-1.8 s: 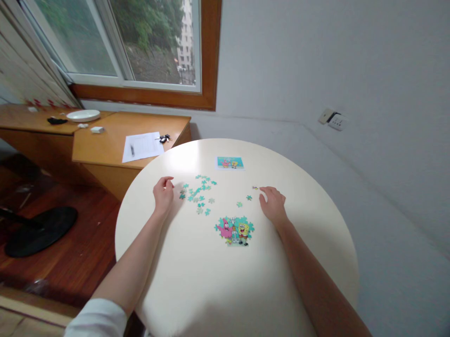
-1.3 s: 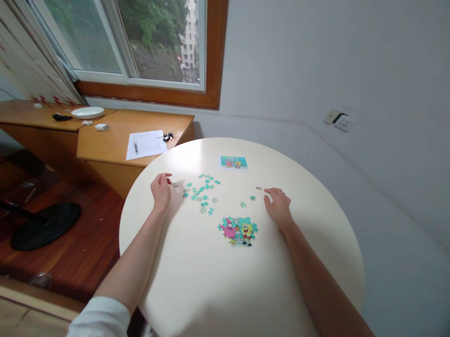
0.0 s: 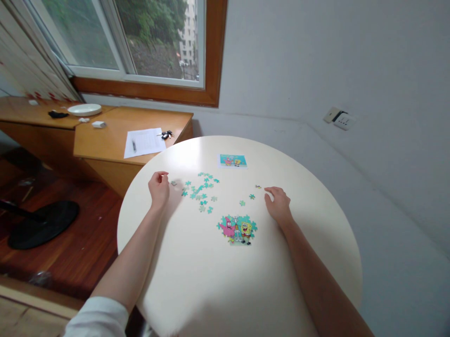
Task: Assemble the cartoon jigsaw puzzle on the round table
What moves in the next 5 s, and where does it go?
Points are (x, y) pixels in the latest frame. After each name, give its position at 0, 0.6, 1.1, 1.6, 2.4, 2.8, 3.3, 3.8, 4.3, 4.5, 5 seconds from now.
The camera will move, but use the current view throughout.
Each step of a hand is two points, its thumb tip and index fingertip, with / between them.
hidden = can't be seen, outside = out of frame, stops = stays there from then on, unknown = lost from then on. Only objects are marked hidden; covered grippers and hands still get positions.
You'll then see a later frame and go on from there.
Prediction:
left hand: (165, 177)/(168, 175) (169, 177)/(172, 175) (169, 177)/(172, 177) (172, 177)/(174, 176) (174, 179)/(173, 179) (174, 180)/(174, 178) (173, 181)/(173, 178) (171, 182)/(173, 178) (172, 179)/(173, 176) (171, 179)/(173, 176) (169, 174)/(175, 174)

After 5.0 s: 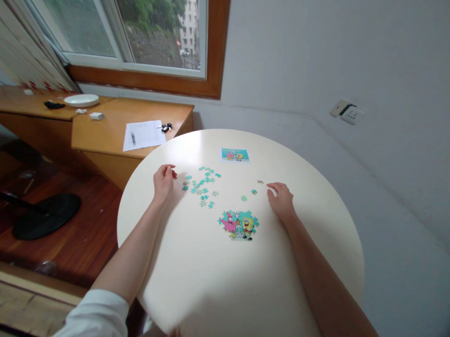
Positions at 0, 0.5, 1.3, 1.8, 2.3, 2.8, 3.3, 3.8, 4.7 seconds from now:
left hand: (170, 168)/(175, 168) (172, 171)/(177, 173) (175, 171)/(178, 171) (174, 171)/(175, 170) (173, 172)/(174, 171) (167, 177)/(169, 170) (170, 176)/(172, 170) (173, 176)/(176, 171) (180, 175)/(182, 174)

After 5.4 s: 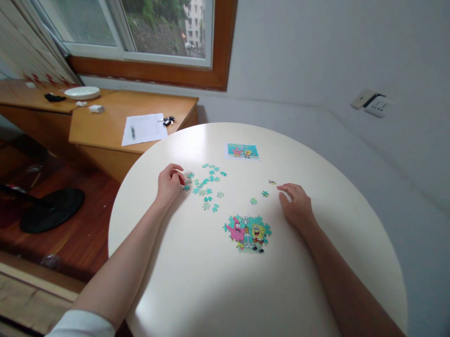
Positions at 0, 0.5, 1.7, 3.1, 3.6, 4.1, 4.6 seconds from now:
turquoise jigsaw piece: (205, 166) (205, 166) (205, 166) (205, 164) (205, 168) (219, 191) (227, 208)
left hand: (177, 178)/(182, 171) (176, 178)/(180, 170) (177, 175)/(181, 171) (202, 168)/(202, 166) (199, 172)/(205, 171) (221, 193)/(216, 194) (226, 212)/(225, 209)

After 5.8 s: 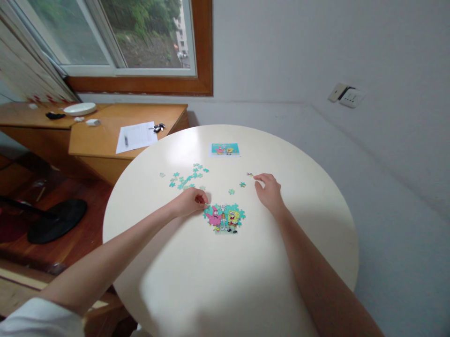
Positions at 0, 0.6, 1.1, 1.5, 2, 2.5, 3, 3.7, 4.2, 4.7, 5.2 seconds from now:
left hand: (206, 207)/(205, 207) (205, 207)/(206, 207) (206, 207)/(204, 203) (182, 172)/(178, 174) (178, 179)/(173, 183) (177, 177)/(172, 182) (175, 176)/(173, 178) (177, 178)/(173, 182) (177, 176)/(171, 179) (179, 177)/(172, 181) (179, 180)/(174, 185)

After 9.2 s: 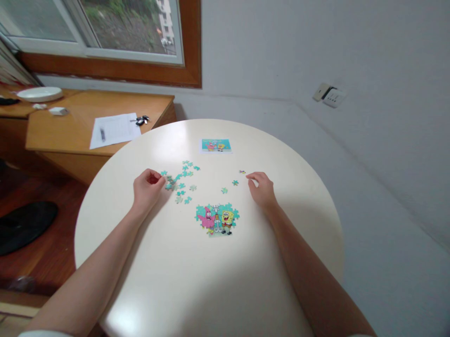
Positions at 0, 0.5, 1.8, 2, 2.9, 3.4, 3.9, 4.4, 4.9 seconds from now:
left hand: (163, 180)/(160, 180) (160, 179)/(157, 179) (154, 176)/(149, 178) (154, 178)/(149, 180) (165, 183)/(170, 182) (164, 183)/(164, 179) stops

